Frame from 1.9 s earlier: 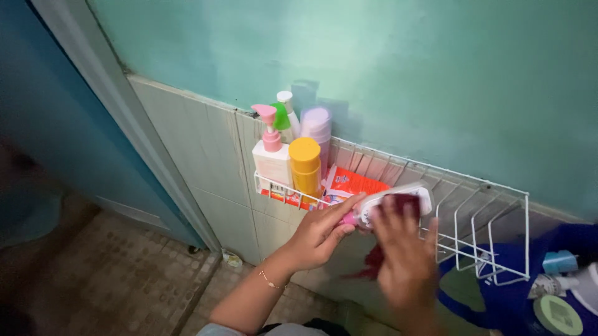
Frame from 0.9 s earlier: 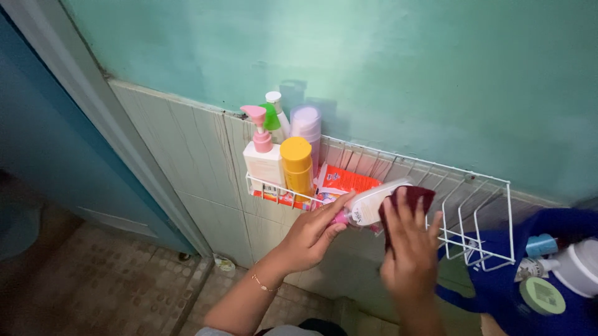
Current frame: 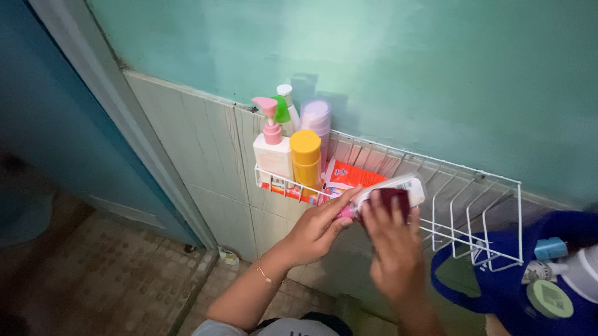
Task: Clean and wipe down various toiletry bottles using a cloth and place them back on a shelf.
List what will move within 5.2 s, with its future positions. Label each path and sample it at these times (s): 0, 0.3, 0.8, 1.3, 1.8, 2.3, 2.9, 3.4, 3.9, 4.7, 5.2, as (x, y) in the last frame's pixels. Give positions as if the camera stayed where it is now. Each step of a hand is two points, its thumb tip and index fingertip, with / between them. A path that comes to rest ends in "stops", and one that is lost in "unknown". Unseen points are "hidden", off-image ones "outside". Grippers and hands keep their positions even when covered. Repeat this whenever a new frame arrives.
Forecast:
clear spray bottle with pink cap: (381, 196) (380, 195) (384, 193) (382, 194) (378, 198) (378, 200) (372, 202) (372, 211) (345, 193) (335, 146) (332, 141)
maroon cloth: (390, 205) (410, 198) (381, 209) (377, 221) (404, 215) (408, 203) (405, 201) (412, 241) (374, 207) (359, 204) (356, 203)
left hand: (349, 221)/(358, 186) (349, 219)/(357, 184) (348, 219)/(354, 185) (347, 218)/(354, 185) (347, 221)/(353, 186) (346, 222)/(353, 188) (345, 223)/(353, 188) (329, 224)/(343, 195) (336, 216)/(344, 170) (308, 173)/(320, 137) (310, 173)/(327, 138)
right hand: (383, 239)/(366, 205) (396, 234)/(388, 193) (376, 246)/(358, 209) (383, 245)/(362, 212) (405, 237)/(397, 197) (398, 239)/(388, 198) (394, 232)/(388, 190) (419, 228)/(428, 217) (358, 207)/(372, 158) (327, 164)/(337, 145) (326, 160)/(333, 156)

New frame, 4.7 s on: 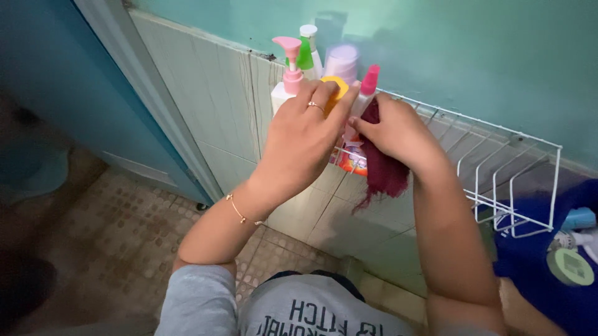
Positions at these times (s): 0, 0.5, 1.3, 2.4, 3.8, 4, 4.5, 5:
clear spray bottle with pink cap: (362, 103) (358, 97) (369, 101) (416, 109) (391, 102) (384, 101) (402, 102) (415, 111)
maroon cloth: (383, 166) (379, 165) (378, 163) (400, 174) (377, 169) (373, 165) (388, 164) (405, 172)
orange plastic packet: (353, 157) (353, 157) (353, 157) (353, 157) (353, 157) (353, 157) (357, 131) (365, 131)
left hand: (334, 127)/(352, 84) (336, 128)/(360, 85) (337, 129)/(360, 86) (341, 134)/(368, 97) (339, 147)/(364, 109) (339, 152)/(363, 118) (356, 174)/(365, 148) (389, 156)/(375, 141)
right hand: (352, 122)/(363, 102) (350, 118)/(357, 114) (354, 114)/(386, 102) (395, 122)/(443, 117) (373, 110)/(415, 111) (361, 109)/(406, 109) (380, 109)/(422, 110) (399, 118)/(430, 121)

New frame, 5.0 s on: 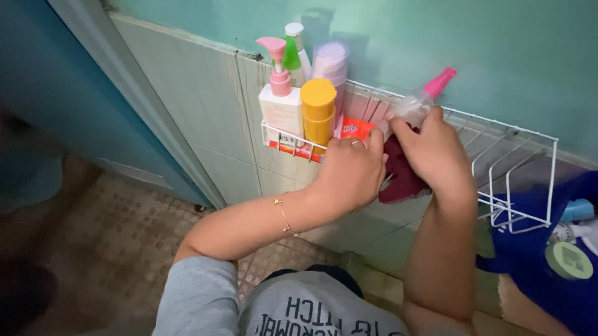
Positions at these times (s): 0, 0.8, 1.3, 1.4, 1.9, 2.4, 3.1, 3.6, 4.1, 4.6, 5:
clear spray bottle with pink cap: (410, 110) (405, 120) (456, 128) (464, 130) (464, 139) (463, 137) (462, 128) (462, 110) (420, 123) (430, 137) (425, 134)
maroon cloth: (401, 173) (406, 178) (425, 183) (426, 191) (430, 202) (452, 204) (463, 195) (454, 174) (412, 187) (420, 198) (415, 196)
orange plastic packet: (359, 133) (370, 129) (415, 110) (421, 108) (419, 125) (416, 127) (411, 126) (418, 131) (405, 146) (385, 150) (375, 149)
left hand: (384, 158)/(369, 143) (391, 177)/(377, 132) (398, 161)/(386, 105) (399, 156)/(389, 99) (398, 142)/(393, 92) (391, 134)/(400, 95) (391, 140)/(369, 84) (392, 142)/(396, 93) (376, 162)/(385, 111) (368, 187)/(370, 151) (369, 193)/(368, 160)
right hand: (393, 118)/(426, 120) (398, 131)/(402, 123) (450, 133)/(454, 113) (458, 140)/(462, 112) (460, 152)/(456, 118) (489, 143)/(456, 120) (494, 126)/(458, 125) (481, 106)/(457, 110) (417, 123)/(402, 125) (423, 143)/(448, 144) (419, 138)/(436, 139)

